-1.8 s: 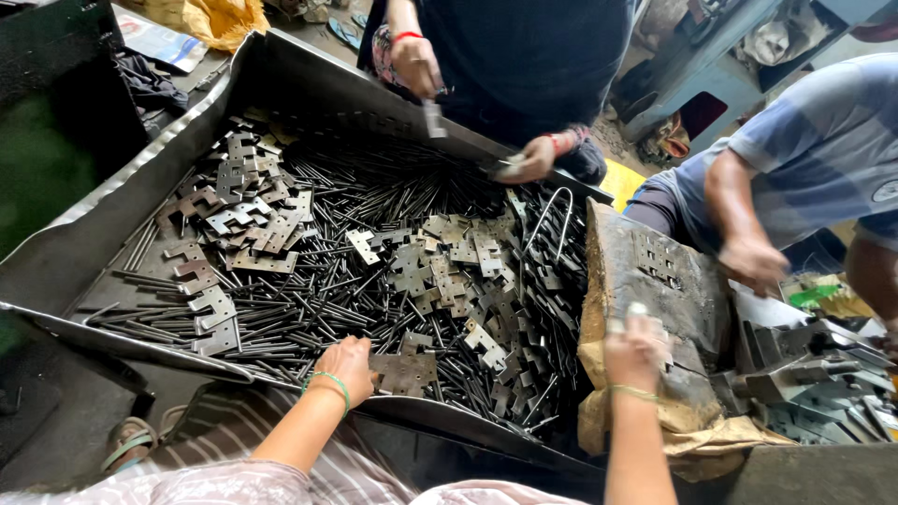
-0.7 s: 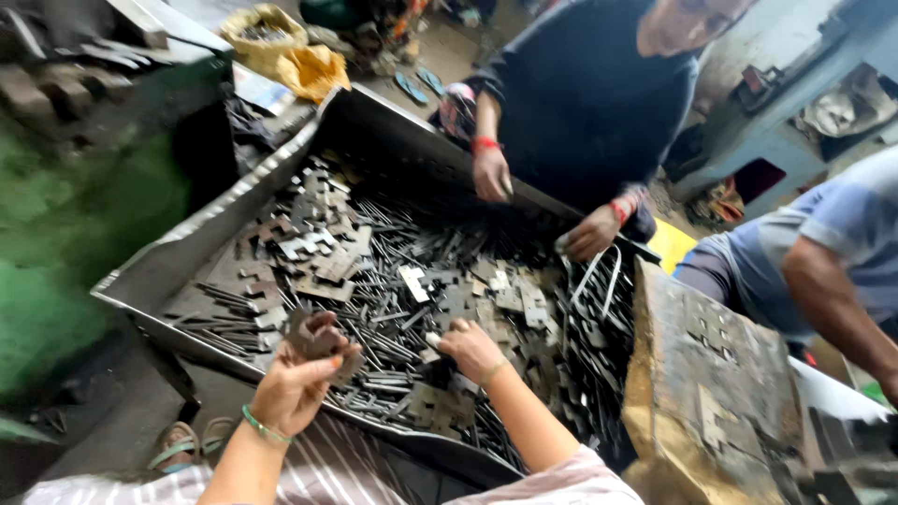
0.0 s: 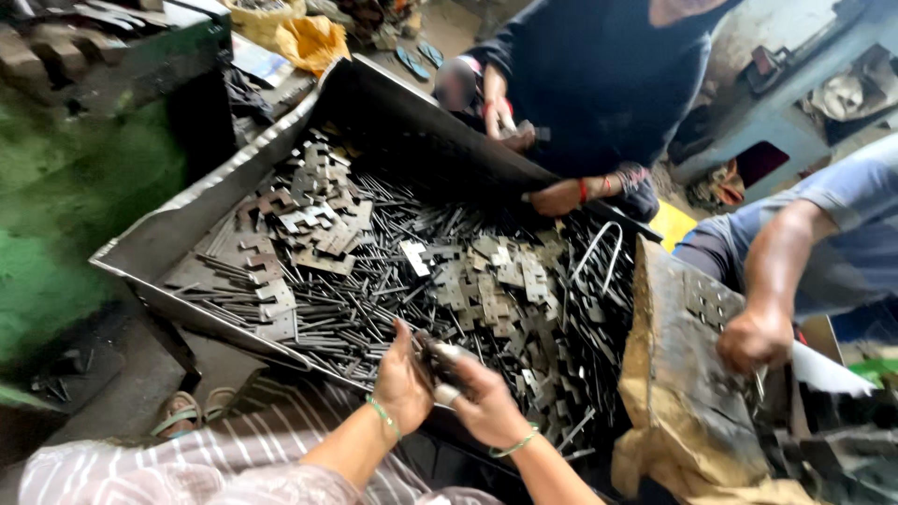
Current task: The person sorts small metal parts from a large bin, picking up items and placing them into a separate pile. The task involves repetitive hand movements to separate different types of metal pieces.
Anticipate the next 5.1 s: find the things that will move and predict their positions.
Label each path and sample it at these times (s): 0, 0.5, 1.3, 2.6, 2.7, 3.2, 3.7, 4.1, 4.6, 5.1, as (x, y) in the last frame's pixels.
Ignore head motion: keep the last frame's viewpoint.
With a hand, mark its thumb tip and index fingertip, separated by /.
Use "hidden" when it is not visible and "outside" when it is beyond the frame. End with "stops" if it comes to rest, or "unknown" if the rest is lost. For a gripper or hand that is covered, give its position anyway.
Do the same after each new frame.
notched steel hinge leaf: (424, 359) (698, 348) (702, 392) hidden hidden hidden hidden hidden hidden hidden
notched steel hinge leaf: (438, 365) (701, 351) (720, 401) hidden hidden hidden hidden hidden hidden hidden
notched steel hinge leaf: hidden (447, 386) (396, 315) (441, 370) (454, 378) (718, 373) (704, 388) stops
notched steel hinge leaf: hidden hidden (493, 310) (454, 382) (465, 384) (721, 377) (729, 407) stops
notched steel hinge leaf: hidden hidden hidden hidden hidden hidden (427, 331) (384, 318) (406, 376) (390, 327)
notched steel hinge leaf: hidden hidden hidden hidden hidden hidden (468, 384) (500, 328) (541, 343) (538, 350)
left hand: (398, 319)/(436, 335) (433, 391)/(417, 359) (375, 305)/(383, 302) (418, 335)/(442, 342) (440, 343)/(453, 353) (421, 406)/(427, 374) (421, 349)/(414, 327) (405, 322)/(409, 309) (393, 375)/(395, 368) (410, 331)/(413, 333)
right hand: (446, 387)/(447, 349) (687, 372)/(696, 355) (490, 332)/(489, 309) (459, 398)/(457, 365) (472, 395)/(469, 363) (710, 395)/(725, 374) (459, 382)/(491, 365) (485, 345)/(507, 316) (547, 348)/(548, 330) (538, 359)/(545, 330)

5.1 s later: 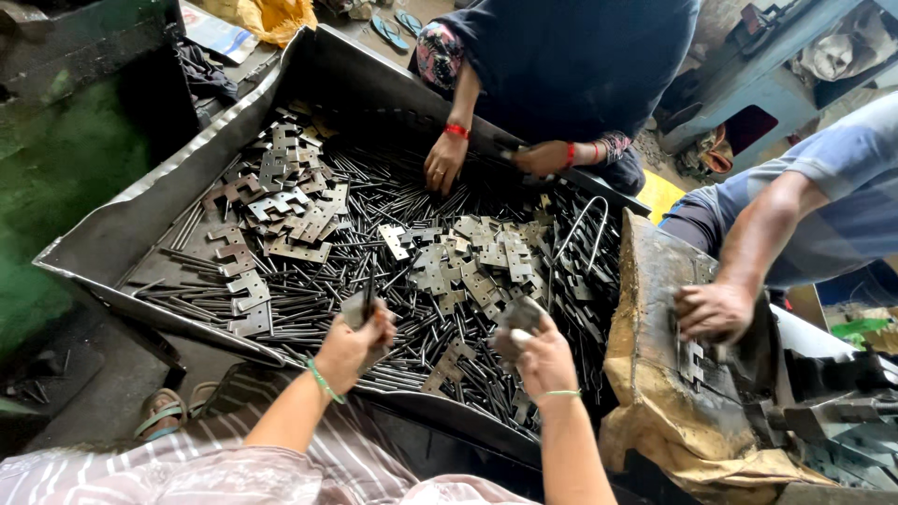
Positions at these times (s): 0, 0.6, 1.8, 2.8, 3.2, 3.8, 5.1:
long bent metal rod rake: (557, 413) (557, 413) hidden hidden hidden hidden (272, 228)
notched steel hinge leaf: (361, 314) (577, 328) (691, 369) hidden hidden hidden hidden
notched steel hinge leaf: (516, 328) (579, 351) (713, 377) hidden hidden hidden hidden
notched steel hinge leaf: hidden hidden (294, 280) (348, 347) (397, 360) hidden hidden
notched steel hinge leaf: hidden hidden (482, 295) (475, 332) (409, 367) hidden hidden
left hand: (386, 316)/(389, 318) (460, 385)/(435, 351) (341, 312)/(359, 270) (362, 320)/(372, 320) (394, 359)/(420, 363) outside/(33, 364) (147, 353)/(154, 344)
right hand: (518, 337)/(525, 306) (586, 350)/(586, 327) (499, 313)/(491, 291) (475, 349)/(481, 313) (428, 400)/(413, 355) (673, 342)/(679, 324) (340, 285)/(341, 263)

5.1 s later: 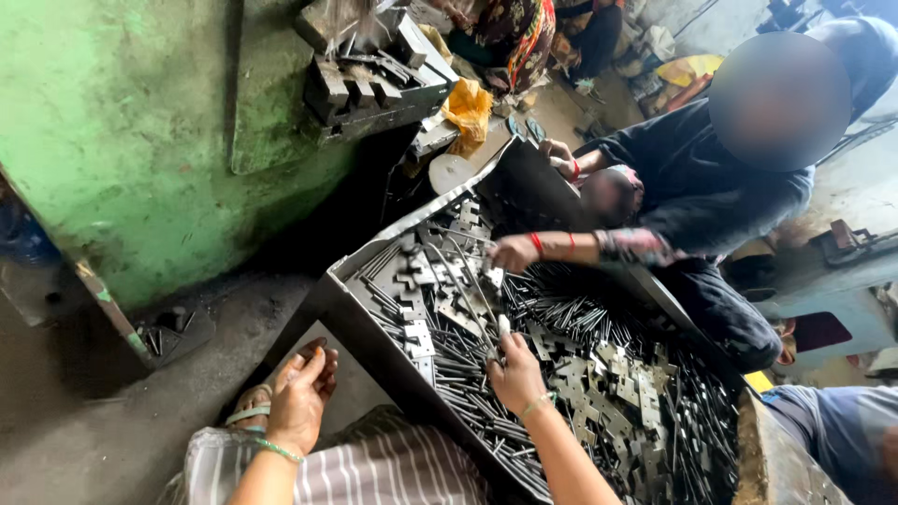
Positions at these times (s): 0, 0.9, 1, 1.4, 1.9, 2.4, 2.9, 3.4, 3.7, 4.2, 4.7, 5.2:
long bent metal rod rake: (470, 295) (468, 266) (473, 267) (521, 339) (485, 320) (444, 298) (579, 418) (670, 481) (535, 323) (526, 345) (588, 471) (589, 455)
left hand: (317, 354)/(323, 348) (321, 354)/(326, 350) (319, 351)/(324, 348) (300, 351)/(304, 350) (292, 355)/(296, 354) (296, 358)/(298, 356) (297, 353)/(300, 356) (284, 359)/(288, 356) (294, 355)/(296, 355) (296, 354)/(299, 354) (279, 355)/(279, 358) (288, 361)/(291, 363)
right hand: (489, 361)/(493, 341) (487, 309)/(495, 287) (495, 316)/(501, 297) (564, 409)/(555, 372) unknown

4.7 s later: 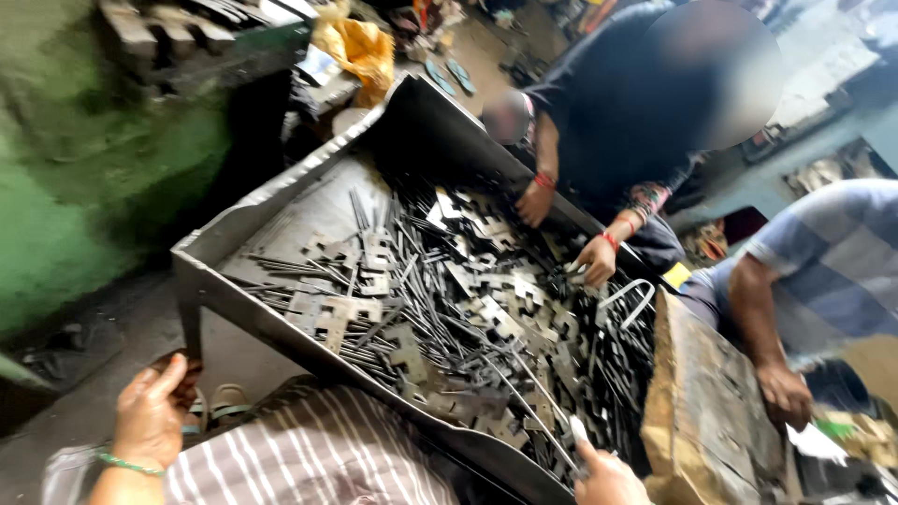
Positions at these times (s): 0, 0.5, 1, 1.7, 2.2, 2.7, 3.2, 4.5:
long bent metal rod rake: (533, 400) (527, 386) (388, 256) (561, 407) (458, 329) (395, 320) (567, 428) (298, 308)
left hand: (181, 360)/(182, 363) (194, 364)/(198, 366) (209, 359)/(217, 357) (202, 354)/(205, 357) (203, 368)/(206, 364) (197, 365)/(201, 364) (177, 367)/(171, 358) (499, 425)/(495, 370)
right hand: (584, 483)/(576, 429) (537, 409)/(553, 374) (418, 292)/(418, 268) (606, 462)/(601, 424) (480, 382)/(493, 343) (463, 350)/(440, 326) outside/(612, 468) (345, 382)/(355, 334)

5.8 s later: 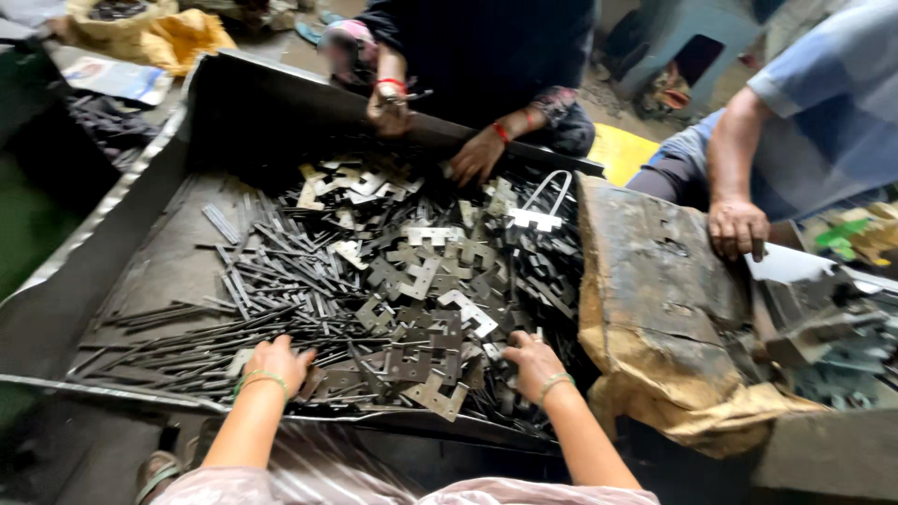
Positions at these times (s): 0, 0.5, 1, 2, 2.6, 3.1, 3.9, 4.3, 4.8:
notched steel hinge leaf: hidden (511, 339) (499, 368) (500, 360) (382, 396) (678, 283) (655, 333) stops
rusty brown hinge leaf: hidden hidden (304, 372) (280, 373) (280, 373) hidden hidden hidden hidden
notched steel hinge leaf: hidden hidden hidden (343, 344) (362, 387) (675, 281) (672, 339) stops
notched steel hinge leaf: hidden hidden hidden hidden hidden hidden hidden (502, 340) (543, 349)
notched steel hinge leaf: hidden hidden hidden hidden hidden hidden (246, 343) (258, 341) (296, 356)
left hand: (311, 356)/(286, 347) (302, 343)/(292, 340) (286, 352)/(291, 335) (362, 336)/(347, 338) (407, 348)/(416, 346) (308, 376)/(319, 358) (231, 316)/(247, 307) (291, 333)/(272, 313) (292, 361)/(292, 354)
right hand: (523, 377)/(504, 355) (534, 350)/(539, 343) (521, 376)/(519, 357) (520, 356)/(516, 337) (440, 403)/(429, 382) (681, 307)/(685, 291) (519, 369)/(503, 347) (533, 337)/(534, 324) (593, 330)/(587, 324)

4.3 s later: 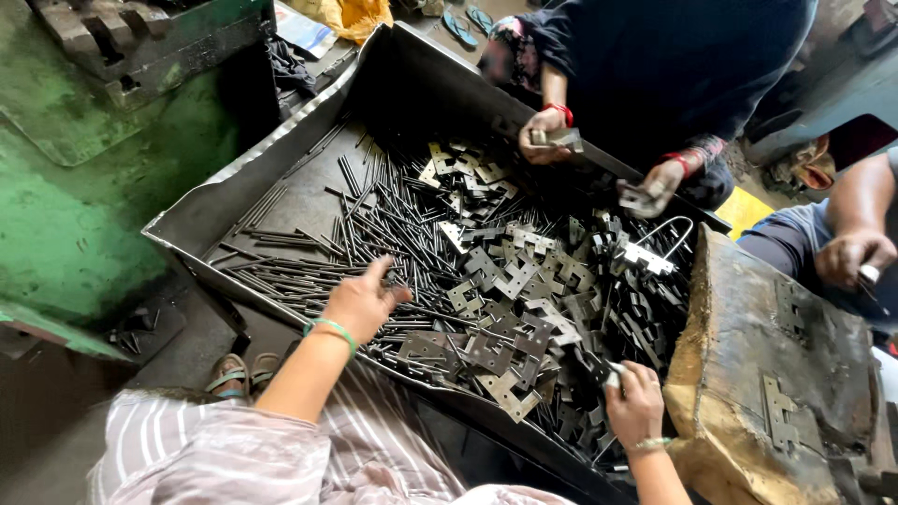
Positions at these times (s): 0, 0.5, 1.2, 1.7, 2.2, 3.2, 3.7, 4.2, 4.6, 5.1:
notched steel hinge leaf: (600, 369) (638, 392) (491, 362) (772, 369) (771, 407) stops
notched steel hinge leaf: (393, 288) (396, 312) (481, 356) (773, 365) (806, 427) (806, 427) (806, 427) (806, 427) hidden hidden
notched steel hinge leaf: hidden hidden hidden hidden hidden (432, 324) (419, 303) (544, 362) (813, 382) (780, 403)
notched steel hinge leaf: hidden hidden hidden hidden hidden (582, 409) (608, 376) (558, 376) (817, 390) (802, 419)
notched steel hinge leaf: hidden hidden hidden hidden hidden hidden hidden hidden (416, 348) (442, 353)
left hand: (403, 291)/(388, 267) (380, 316)/(380, 310) (462, 324)/(486, 334) (426, 373)/(424, 366) (433, 331)/(457, 311) (437, 348)/(436, 328) (437, 307)/(447, 304) (541, 385)/(537, 365) (411, 353)/(390, 329) (436, 339)/(439, 327)
right hand: (615, 377)/(620, 365) (683, 394)/(677, 386) (496, 388)/(498, 345) (745, 387)/(755, 365) (624, 387)/(627, 363) (596, 405)/(596, 384) (617, 387)/(615, 367) (556, 402)/(554, 369) (803, 404)/(807, 392) (598, 386)/(617, 372)

